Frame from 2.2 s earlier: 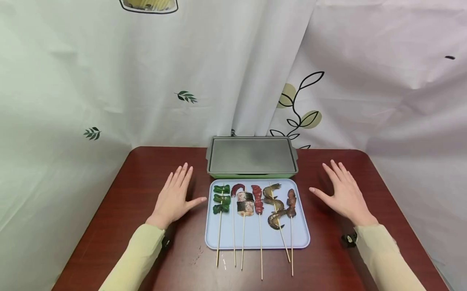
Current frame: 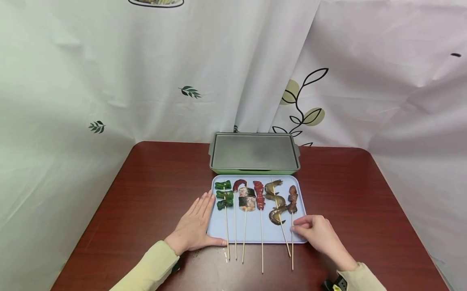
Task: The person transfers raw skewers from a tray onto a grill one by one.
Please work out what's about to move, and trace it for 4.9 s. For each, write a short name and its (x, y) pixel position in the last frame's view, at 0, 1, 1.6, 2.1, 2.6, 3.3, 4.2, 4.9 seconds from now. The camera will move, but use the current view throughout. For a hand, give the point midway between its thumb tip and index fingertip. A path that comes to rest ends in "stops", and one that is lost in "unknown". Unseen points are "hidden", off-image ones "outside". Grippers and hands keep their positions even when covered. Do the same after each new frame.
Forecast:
brown meat skewer: (293, 200) (297, 195) (305, 172) (296, 147) (288, 145) stops
right hand: (291, 230) (299, 228) (309, 207) (299, 174) (292, 164) (291, 164) (298, 172) (295, 200)

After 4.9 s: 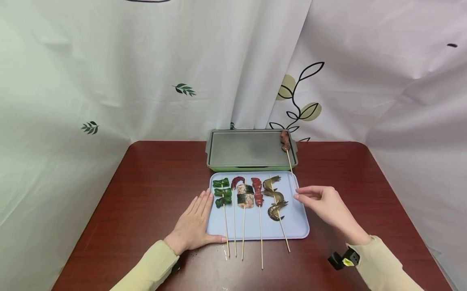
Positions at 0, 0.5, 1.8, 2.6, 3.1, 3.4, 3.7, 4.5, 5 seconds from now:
shrimp skewer: (275, 197) (275, 197) (276, 197) (277, 197) (276, 196) (272, 195) (269, 191) (277, 152) (277, 144)
right hand: (294, 196) (287, 214) (281, 231) (284, 230) (286, 232) (284, 232) (283, 228) (284, 182) (280, 166)

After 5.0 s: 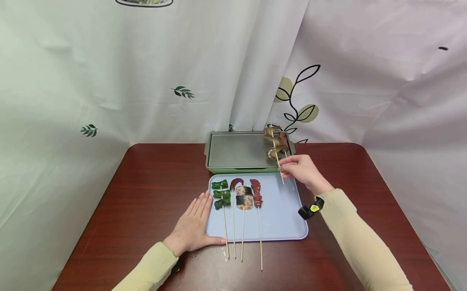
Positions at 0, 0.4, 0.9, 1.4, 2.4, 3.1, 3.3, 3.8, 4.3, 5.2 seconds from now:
right hand: (278, 167) (276, 168) (275, 167) (280, 161) (283, 190) (271, 218) (268, 224) (260, 229) (257, 232) (264, 228)

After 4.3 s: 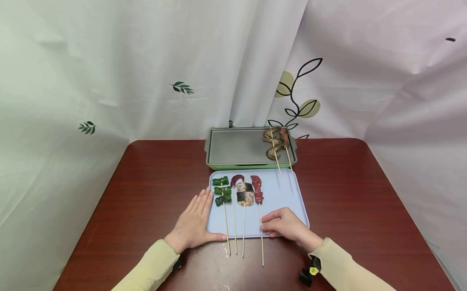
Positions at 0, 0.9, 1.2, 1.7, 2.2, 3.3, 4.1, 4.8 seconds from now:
red meat skewer: (258, 190) (258, 189) (258, 189) (259, 186) (259, 178) (264, 134) (259, 137) (259, 138)
right hand: (258, 229) (266, 225) (266, 225) (269, 222) (271, 218) (268, 164) (262, 161) (261, 163)

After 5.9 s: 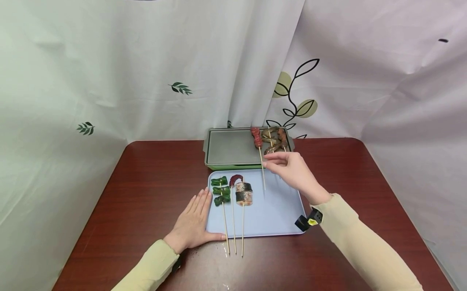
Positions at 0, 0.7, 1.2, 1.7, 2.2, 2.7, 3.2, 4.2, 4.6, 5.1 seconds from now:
right hand: (261, 162) (255, 187) (250, 208) (244, 225) (241, 226) (241, 227) (247, 226) (254, 226) stops

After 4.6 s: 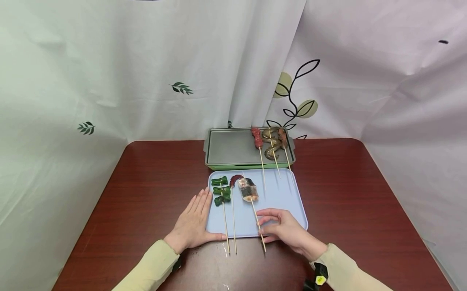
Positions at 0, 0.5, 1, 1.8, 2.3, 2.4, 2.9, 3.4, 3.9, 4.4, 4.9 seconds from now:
silver fish chunk skewer: (248, 190) (245, 184) (244, 175) (247, 158) (247, 151) (246, 149) (247, 140) (247, 141) stops
right hand: (255, 226) (253, 223) (252, 213) (253, 193) (250, 179) (249, 176) (248, 161) stops

